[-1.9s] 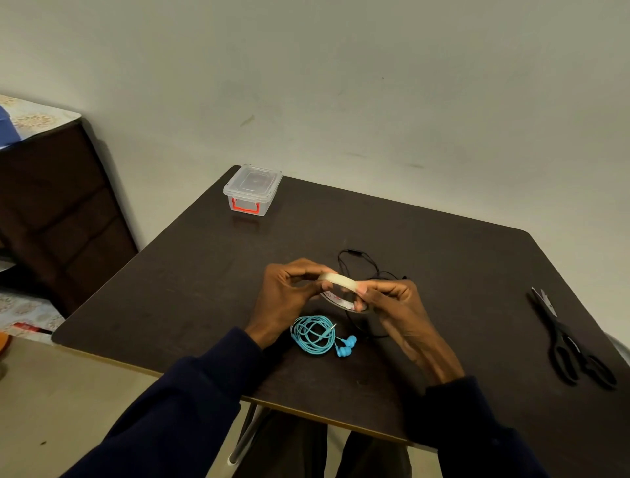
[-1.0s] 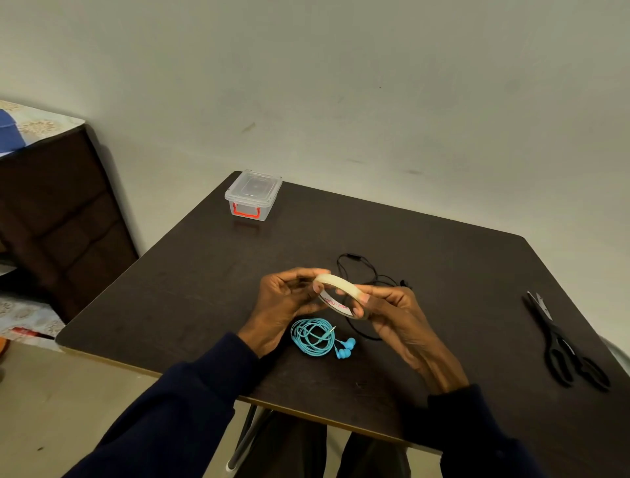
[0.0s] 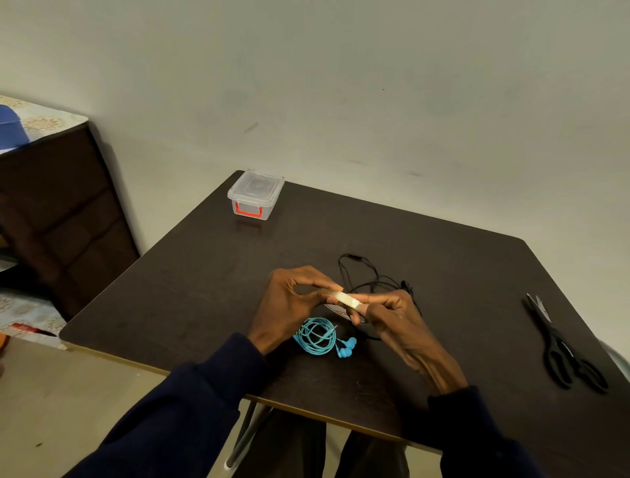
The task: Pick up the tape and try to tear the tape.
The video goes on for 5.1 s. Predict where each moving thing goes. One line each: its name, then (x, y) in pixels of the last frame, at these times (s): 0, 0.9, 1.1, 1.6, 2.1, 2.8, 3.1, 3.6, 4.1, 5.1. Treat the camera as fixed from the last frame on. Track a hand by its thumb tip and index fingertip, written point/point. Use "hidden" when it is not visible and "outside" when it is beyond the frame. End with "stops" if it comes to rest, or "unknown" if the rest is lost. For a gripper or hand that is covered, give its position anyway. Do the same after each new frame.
left hand: (335, 293)/(338, 284) (334, 295)/(336, 284) (331, 295)/(330, 282) (335, 298)/(339, 282) (340, 296)/(343, 287) (338, 296)/(342, 287) (338, 296)/(344, 293) (331, 294)/(330, 283) (325, 292)/(328, 279) (328, 286)/(329, 273)
right hand: (362, 308)/(342, 296) (358, 300)/(349, 304) (362, 304)/(350, 300) (361, 303)/(353, 302) (357, 309)/(348, 317) (357, 311)/(346, 307) (357, 310)/(347, 309) (366, 306)/(355, 303) (369, 304)/(357, 301) (372, 300)/(353, 296)

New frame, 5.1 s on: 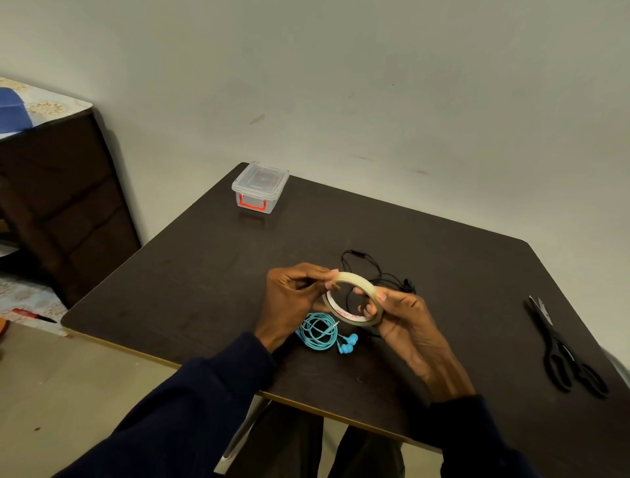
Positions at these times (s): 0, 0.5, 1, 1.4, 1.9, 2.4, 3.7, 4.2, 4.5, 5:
left hand: (332, 281)/(333, 268) (330, 277)/(329, 267) (331, 283)/(332, 268) (331, 285)/(331, 274) (329, 282)/(328, 272) (325, 280)/(325, 277) (324, 287)/(327, 279) (315, 287)/(318, 278) (310, 294)/(314, 285) (303, 290)/(309, 285)
right hand: (376, 297)/(357, 292) (378, 292)/(366, 281) (383, 290)/(384, 277) (383, 290)/(384, 282) (370, 296)/(378, 272) (361, 309)/(375, 277) (368, 306)/(382, 283) (370, 301)/(384, 284) (371, 300)/(385, 284) (367, 301)/(378, 287)

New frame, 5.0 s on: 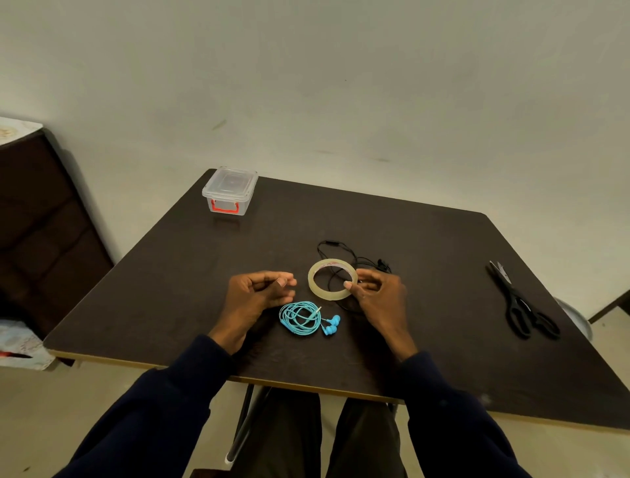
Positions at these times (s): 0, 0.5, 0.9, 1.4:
right hand: (345, 284)/(354, 270) (350, 286)/(359, 269) (343, 289)/(357, 269) (328, 300)/(338, 287)

